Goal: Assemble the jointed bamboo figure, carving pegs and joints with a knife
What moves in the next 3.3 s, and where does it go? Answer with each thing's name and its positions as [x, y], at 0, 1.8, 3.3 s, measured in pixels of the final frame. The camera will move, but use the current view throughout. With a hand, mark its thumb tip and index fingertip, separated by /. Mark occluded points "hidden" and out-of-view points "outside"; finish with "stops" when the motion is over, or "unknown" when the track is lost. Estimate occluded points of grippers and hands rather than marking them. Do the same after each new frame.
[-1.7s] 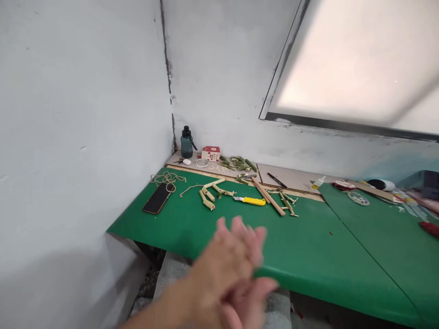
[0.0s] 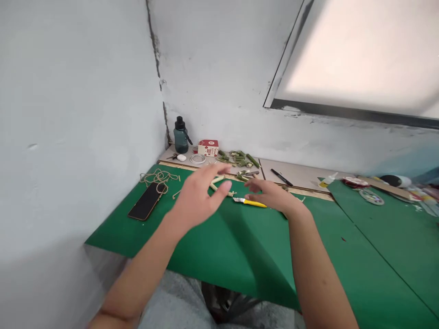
yellow utility knife: [250, 202] [250, 202] [253, 175]
short green bamboo segment: hidden [221, 179] [225, 145]
left hand: [229, 184]/[232, 170] [220, 171]/[221, 174] [228, 132]/[227, 148]
right hand: [246, 194]/[244, 188] [246, 170]/[247, 178] [250, 173]/[253, 174]

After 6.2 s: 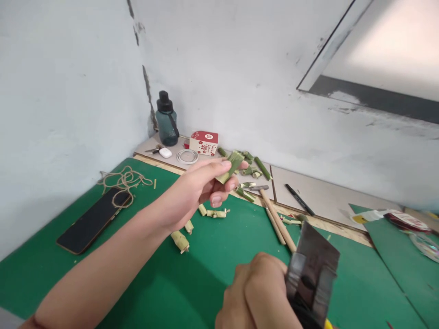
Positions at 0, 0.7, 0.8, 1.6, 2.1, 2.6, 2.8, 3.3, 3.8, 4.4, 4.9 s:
yellow utility knife: hidden [370, 315] [325, 274] [287, 249] [285, 249] [341, 236] [291, 235] [259, 246] [262, 241] [244, 234] [253, 236]
short green bamboo segment: [230, 167] [235, 174] [232, 172] [231, 181] [240, 184] [253, 227] [239, 239] [223, 222] [218, 227] [217, 224] [224, 222]
left hand: [234, 161]/[245, 172] [243, 177]/[244, 178] [241, 176]/[246, 176] [243, 172]/[250, 184] [248, 189]/[248, 186] [262, 236]/[258, 226] [249, 250]/[249, 242] [228, 225]/[232, 224] [224, 219]/[229, 226] [221, 214]/[227, 217] [223, 217]/[218, 214]

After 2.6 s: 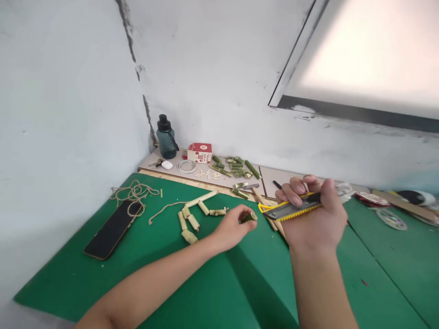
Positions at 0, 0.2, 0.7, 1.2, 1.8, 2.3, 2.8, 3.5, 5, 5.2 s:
yellow utility knife: [298, 207] [275, 217] [254, 229] [255, 225] [242, 224] [248, 223] [245, 222] stops
short green bamboo segment: [248, 217] [239, 228] [224, 217] [221, 221] [220, 219] [225, 217] [225, 213] [226, 212] [228, 218] [225, 220]
left hand: [256, 222]/[252, 215] [247, 235]/[247, 230] [228, 218]/[232, 218] [224, 214]/[230, 219] [221, 210]/[227, 212] [224, 213]/[219, 211] [222, 217]/[216, 211] [226, 216]/[225, 209] [226, 215]/[223, 215] [225, 215]/[224, 214]
right hand: [326, 177]/[306, 186] [308, 199]/[285, 200] [252, 223]/[259, 217] [240, 221]/[255, 219] [229, 222]/[238, 216] [237, 217]/[240, 217] [235, 218]/[236, 218] stops

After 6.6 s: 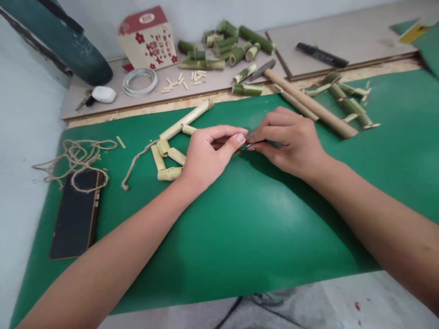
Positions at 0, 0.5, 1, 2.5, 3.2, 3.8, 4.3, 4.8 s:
yellow utility knife: [264, 142] [269, 134] [271, 132] [274, 133] [270, 136] [272, 134] [272, 137] [268, 137]
right hand: [247, 143]/[246, 147] [245, 145]/[244, 150] [250, 144]/[245, 149] [252, 148]/[245, 149] [245, 146]/[246, 155] [250, 148]/[249, 154] [249, 149]/[248, 156] [246, 150]/[244, 157]

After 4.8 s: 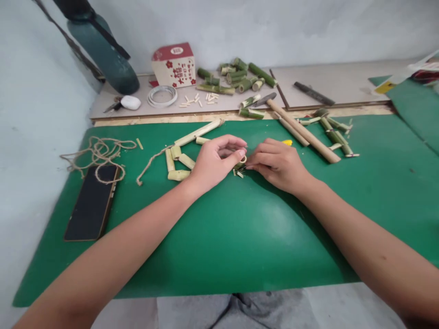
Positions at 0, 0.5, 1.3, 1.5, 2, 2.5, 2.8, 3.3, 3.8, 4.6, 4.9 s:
yellow utility knife: [266, 154] [270, 157] [270, 157] [265, 158] [271, 159] [279, 154] [275, 154] [272, 152] [272, 154] stops

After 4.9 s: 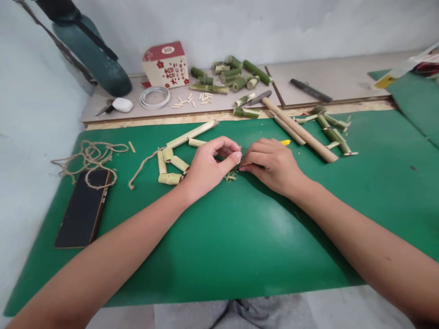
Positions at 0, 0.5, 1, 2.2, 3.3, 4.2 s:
yellow utility knife: [263, 155] [264, 155] [267, 156] [263, 156] [285, 144] [285, 144]
short green bamboo segment: [235, 164] [234, 164] [235, 163] [230, 160] [216, 151] [213, 153]
small pile of bamboo shavings: [230, 176] [230, 176] [230, 176] [230, 176] [229, 179] [224, 213]
left hand: [243, 154]/[239, 154] [242, 154]/[239, 153] [242, 157]/[242, 157] [237, 141]/[234, 147] [211, 125]/[213, 141] [210, 124]/[214, 142]
right hand: [241, 164]/[244, 169] [240, 164]/[244, 169] [243, 163]/[246, 166] [240, 167]/[240, 168] [226, 183]/[217, 169] [244, 218]/[225, 181]

